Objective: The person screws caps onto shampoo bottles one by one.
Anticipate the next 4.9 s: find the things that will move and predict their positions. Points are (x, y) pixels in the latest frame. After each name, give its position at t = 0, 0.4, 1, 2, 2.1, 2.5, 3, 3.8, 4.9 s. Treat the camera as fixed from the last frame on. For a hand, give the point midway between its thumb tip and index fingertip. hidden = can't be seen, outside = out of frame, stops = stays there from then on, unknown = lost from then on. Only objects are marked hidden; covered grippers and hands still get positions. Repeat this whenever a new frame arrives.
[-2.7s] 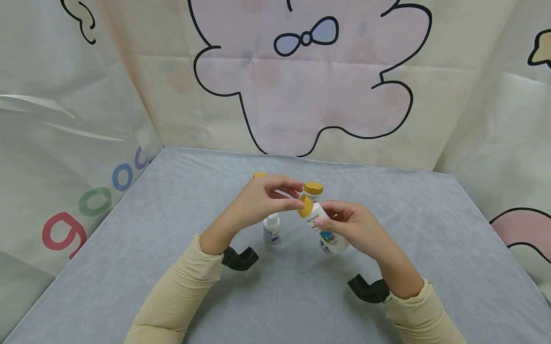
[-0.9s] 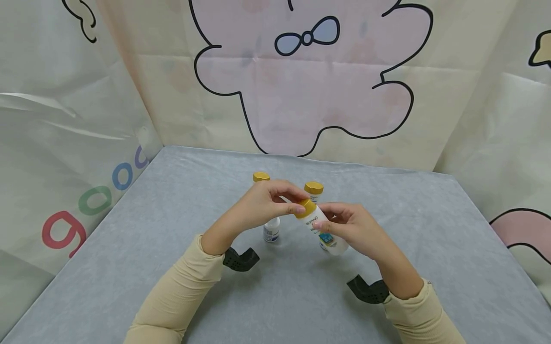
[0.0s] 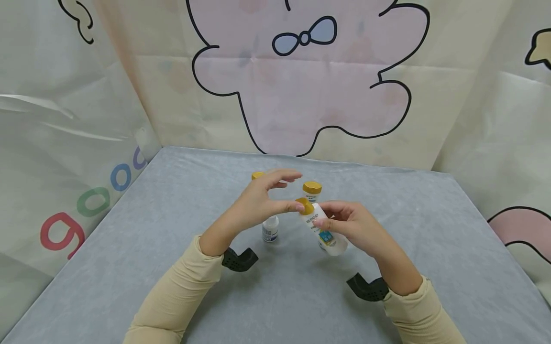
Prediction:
left hand: (307, 196) (310, 205) (307, 204) (308, 205) (308, 205) (308, 207) (309, 207) (312, 205) (313, 199)

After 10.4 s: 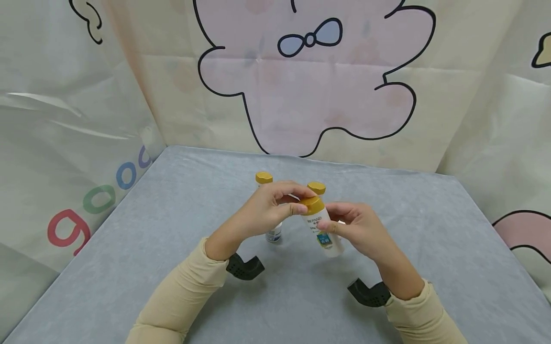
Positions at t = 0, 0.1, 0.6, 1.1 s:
white shampoo bottle: (323, 231) (325, 229) (354, 196) (364, 207)
yellow bottle cap: (313, 205) (317, 203) (356, 171) (369, 190)
left hand: (316, 204) (321, 200) (358, 171) (374, 189)
right hand: (319, 219) (323, 217) (360, 183) (370, 199)

